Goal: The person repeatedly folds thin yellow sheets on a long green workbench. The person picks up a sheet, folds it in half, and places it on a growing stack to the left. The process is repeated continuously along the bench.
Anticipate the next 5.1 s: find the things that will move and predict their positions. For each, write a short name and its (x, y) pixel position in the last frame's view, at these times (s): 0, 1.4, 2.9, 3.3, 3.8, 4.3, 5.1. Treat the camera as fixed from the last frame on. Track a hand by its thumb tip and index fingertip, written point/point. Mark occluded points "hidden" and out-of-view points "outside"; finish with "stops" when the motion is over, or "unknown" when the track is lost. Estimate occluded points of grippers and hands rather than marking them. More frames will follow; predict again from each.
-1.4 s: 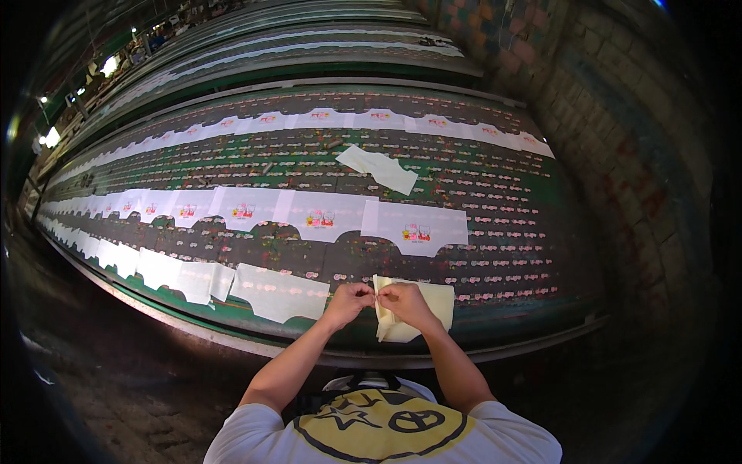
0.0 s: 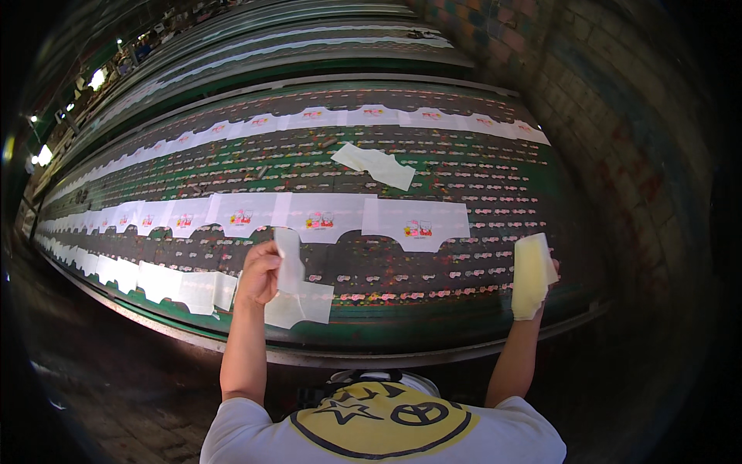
stack of pale yellow fabric sheets: (531, 276) (582, 266) (550, 286) (550, 287) (552, 292) (620, 251) (591, 275)
pale yellow fabric sheet: (288, 261) (528, 289) stops
pale yellow fabric sheet: hidden hidden hidden hidden (545, 273) (554, 282) (572, 278)
left hand: (279, 262)/(292, 249) (513, 293)/(513, 290) (522, 291)/(519, 294) (539, 286)/(536, 287) (545, 280)/(544, 279) (528, 272)/(529, 256) (553, 273)/(549, 272)
right hand: (537, 262)/(526, 253) (590, 251)/(586, 249) (528, 290)/(525, 286) (542, 285)/(538, 284) (556, 272)/(552, 272) (632, 238)/(622, 234) (600, 265)/(597, 262)

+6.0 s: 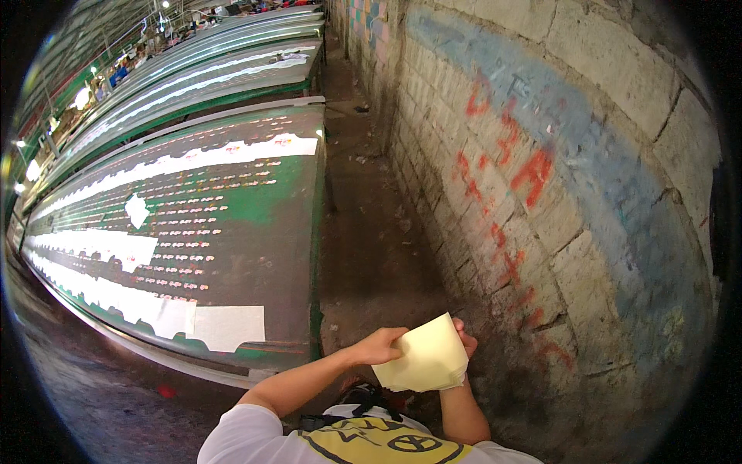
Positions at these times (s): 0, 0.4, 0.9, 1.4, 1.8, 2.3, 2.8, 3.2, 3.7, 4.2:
stack of pale yellow fabric sheets: (424, 356) (427, 290) (396, 176) (378, 118) (360, 95) (336, 73) (308, 79) (291, 89) (254, 99) (258, 119)
left hand: (399, 354)/(411, 342) (401, 309)/(409, 308) (369, 189)/(369, 193) (351, 123)/(354, 126) (339, 96)/(341, 100) (319, 75)/(321, 78) (307, 89)/(308, 91) (302, 102)/(302, 104) (283, 109)/(283, 111) (273, 117)/(277, 119)
right hand: (461, 332)/(458, 329) (462, 252)/(458, 249) (426, 150)/(424, 147) (400, 103)/(397, 102) (377, 83)/(374, 82) (345, 63)/(344, 62) (298, 69)/(297, 68) (272, 77)/(270, 78) (256, 102)/(252, 105) (271, 121)/(267, 126)

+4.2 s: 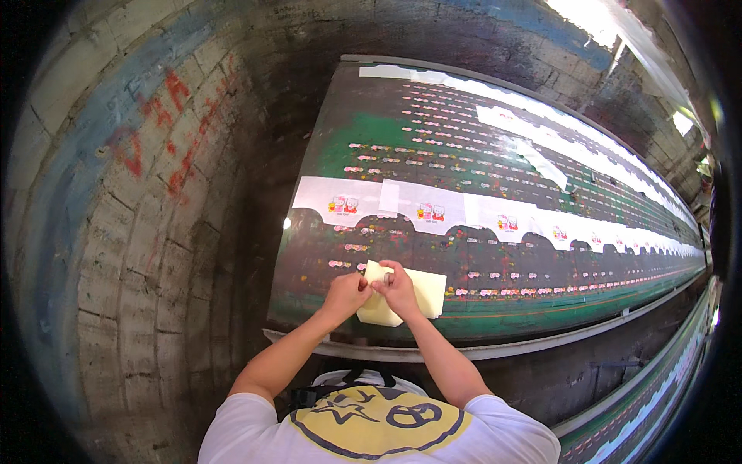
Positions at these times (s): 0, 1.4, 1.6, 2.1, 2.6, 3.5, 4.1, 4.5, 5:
stack of pale yellow fabric sheets: (406, 295) (412, 295) (413, 296) (413, 297) (414, 297) (513, 283) (455, 295) (465, 297) (567, 283)
pale yellow fabric sheet: hidden hidden hidden hidden hidden (335, 257) (336, 275) (345, 281) (345, 281)
pale yellow fabric sheet: hidden hidden hidden hidden hidden hidden hidden (418, 293) (458, 296)
left hand: (370, 287)/(364, 284) (381, 279)/(379, 282) (381, 280)/(380, 284) (380, 290)/(378, 290) (384, 284)/(382, 286) (266, 249)/(280, 235) (389, 283)/(385, 286) (382, 281)/(383, 281) (464, 285)/(466, 285)
right hand: (376, 283)/(382, 265) (385, 281)/(386, 281) (386, 282)/(386, 283) (384, 287)/(385, 288) unknown

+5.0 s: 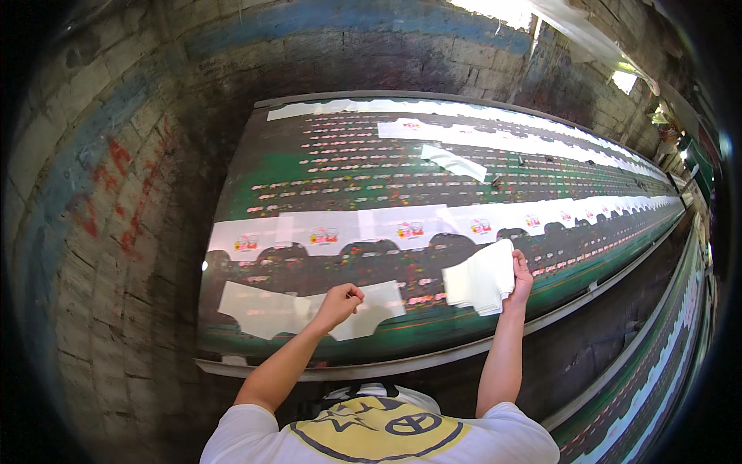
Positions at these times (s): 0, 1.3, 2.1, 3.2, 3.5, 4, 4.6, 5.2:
stack of pale yellow fabric sheets: (481, 278) (475, 291) (472, 283) (520, 287) (528, 283) (588, 255) stops
pale yellow fabric sheet: hidden hidden hidden (476, 290) (499, 287) stops
left hand: (358, 300)/(361, 300) (441, 286)/(441, 288) (420, 286)/(424, 288) (477, 304)/(473, 301) (495, 297)/(491, 296) (529, 273)/(526, 272) (572, 267)/(567, 266) (572, 258)/(570, 261)
right hand: (515, 257)/(515, 252) (448, 290)/(444, 286) (488, 271)/(480, 269) (495, 292)/(491, 289) (514, 282)/(511, 279) (606, 239)/(606, 236) (565, 266)/(564, 260) (575, 258)/(572, 253)

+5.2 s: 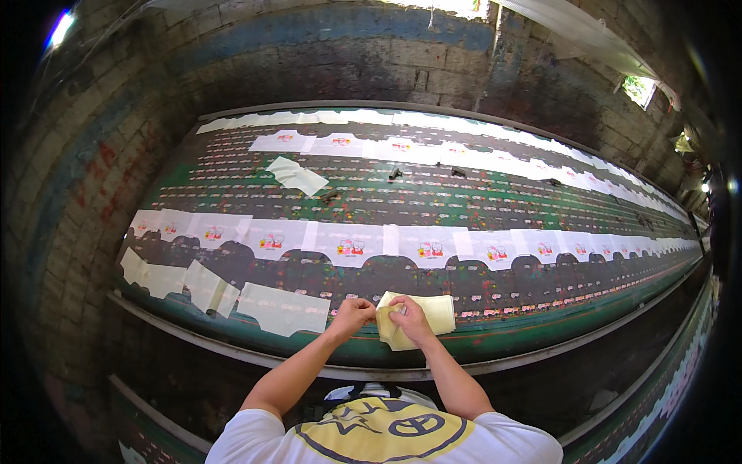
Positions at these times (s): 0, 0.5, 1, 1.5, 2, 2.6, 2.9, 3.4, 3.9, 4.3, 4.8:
stack of pale yellow fabric sheets: (419, 318) (414, 318) (414, 318) (433, 300) (492, 303) (459, 317) (465, 318) (563, 298) (541, 310) stops
pale yellow fabric sheet: hidden hidden hidden (361, 296) (318, 276) (350, 304) (358, 309) stops
pale yellow fabric sheet: hidden hidden hidden hidden hidden (411, 313) (439, 317) stops
left hand: (377, 312)/(377, 314) (375, 310)/(376, 312) (375, 305)/(377, 308) (328, 288)/(345, 280) (311, 278)/(318, 276) (398, 316)/(403, 316) (423, 306)/(426, 306) (528, 306)/(527, 304) (528, 302)/(522, 301) (524, 292)/(525, 293) (516, 301)/(516, 302)
right hand: (390, 313)/(389, 305) (380, 312)/(380, 310) (382, 310)/(382, 310) (469, 282)/(453, 278) (497, 289)/(488, 287) (420, 317)/(418, 303) (479, 307)/(479, 294) (565, 288)/(565, 277) (530, 301)/(529, 284) (531, 293)/(528, 291) (526, 302)/(523, 300)

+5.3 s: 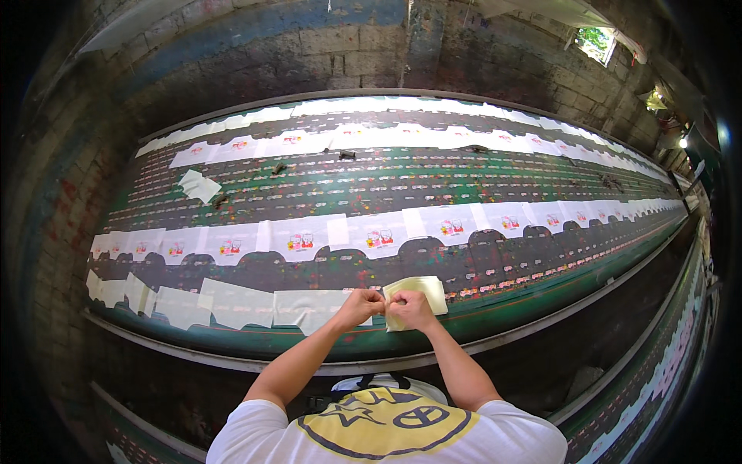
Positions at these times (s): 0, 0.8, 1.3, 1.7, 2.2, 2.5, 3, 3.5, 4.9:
stack of pale yellow fabric sheets: (416, 300) (549, 272) (500, 294) (507, 294) (566, 272) (583, 252) (569, 271) stops
pale yellow fabric sheet: hidden (347, 275) (395, 303) stops
pale yellow fabric sheet: hidden hidden (449, 296) (460, 298) stops
left hand: (384, 306)/(384, 309) (352, 281)/(362, 275) (442, 301)/(439, 298) (464, 296)/(452, 302) (444, 295)/(434, 298) (507, 279)/(499, 281) (553, 269)/(546, 270) (549, 260)/(548, 263) (546, 264)/(545, 267)
right hand: (394, 304)/(394, 304) (556, 257)/(546, 252) (467, 298)/(464, 292) (499, 286)/(495, 280) (592, 254)/(590, 250) (586, 241)/(584, 238) (555, 265)/(552, 256) (555, 257)/(553, 256) (548, 265)/(546, 266)

